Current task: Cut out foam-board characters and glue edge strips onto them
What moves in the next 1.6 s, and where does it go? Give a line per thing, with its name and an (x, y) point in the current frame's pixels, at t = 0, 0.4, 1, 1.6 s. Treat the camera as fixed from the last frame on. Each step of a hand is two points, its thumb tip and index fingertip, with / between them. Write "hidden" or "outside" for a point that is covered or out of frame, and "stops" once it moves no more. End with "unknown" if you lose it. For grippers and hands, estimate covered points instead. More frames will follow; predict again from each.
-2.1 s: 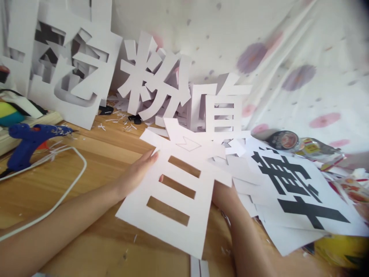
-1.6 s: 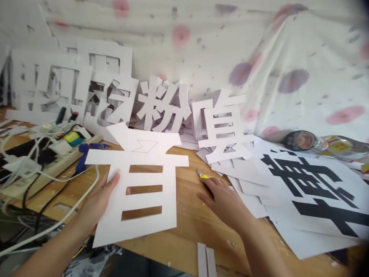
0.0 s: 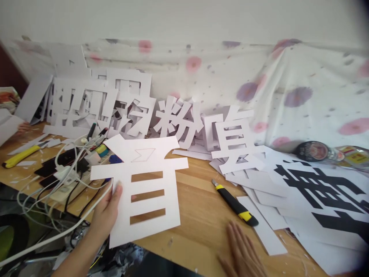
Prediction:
white foam-board character with three slots: (145, 183) (167, 194) (187, 185) (207, 184)
left hand: (124, 183)/(124, 178) (147, 187)/(134, 177) (167, 173)/(170, 172) (186, 166)/(187, 178)
right hand: (219, 257)/(224, 225) (261, 237)/(260, 242) (217, 182)/(210, 182) (234, 206)/(240, 203)

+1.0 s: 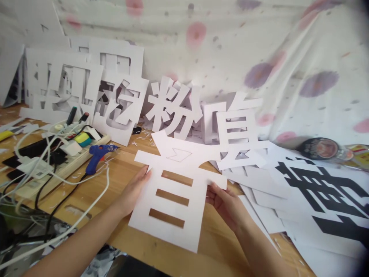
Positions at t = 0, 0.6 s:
white foam-board character with three slots: (176, 185) (201, 184)
left hand: (153, 170)/(158, 168) (177, 162)/(178, 175)
right hand: (212, 183)/(204, 182) (228, 205)/(234, 202)

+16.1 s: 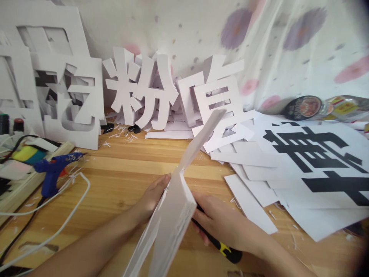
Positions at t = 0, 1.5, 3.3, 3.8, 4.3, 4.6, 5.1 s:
white foam-board character with three slots: hidden hidden hidden (138, 174) (163, 168) (175, 190) (166, 207)
yellow and black utility knife: (214, 236) (196, 210) (208, 182) (204, 180) (222, 182) (227, 184) (217, 198)
right hand: (187, 207)/(193, 219) (189, 205)/(190, 210) (198, 182)/(202, 189) (191, 183)/(194, 185) (206, 179)/(206, 176) (213, 188)/(213, 187) (214, 206)/(215, 208)

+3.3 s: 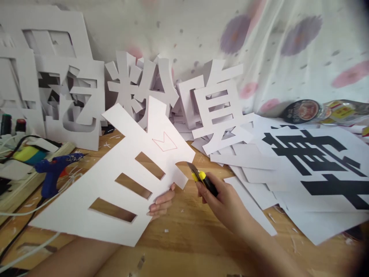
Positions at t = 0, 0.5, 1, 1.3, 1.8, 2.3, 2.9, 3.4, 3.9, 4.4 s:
white foam-board character with three slots: hidden (138, 175) (163, 170) (175, 191) (166, 208) (164, 213) (165, 216) stops
yellow and black utility knife: (208, 184) (204, 182) (221, 184) (226, 186) (216, 200) (212, 188) (181, 186) stops
right hand: (198, 183)/(202, 191) (191, 185)/(194, 187) (206, 181)/(206, 178) (213, 190)/(213, 189) (213, 208)/(215, 210) (202, 187)/(209, 192) (179, 188)/(185, 191) stops

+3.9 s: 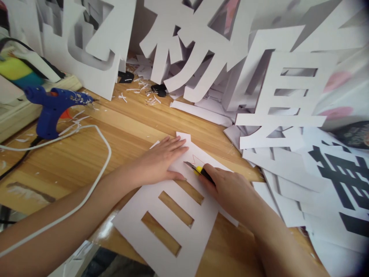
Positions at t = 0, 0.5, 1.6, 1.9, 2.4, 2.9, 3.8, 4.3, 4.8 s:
yellow and black utility knife: (205, 174) (205, 174) (205, 171) (205, 171) (206, 174) (208, 176) (212, 180) (214, 183) hidden
right hand: (202, 175)/(209, 181) (203, 175)/(209, 181) (204, 174)/(213, 182) (205, 175)/(215, 183) (207, 177)/(216, 186) (210, 180)/(218, 189) unknown

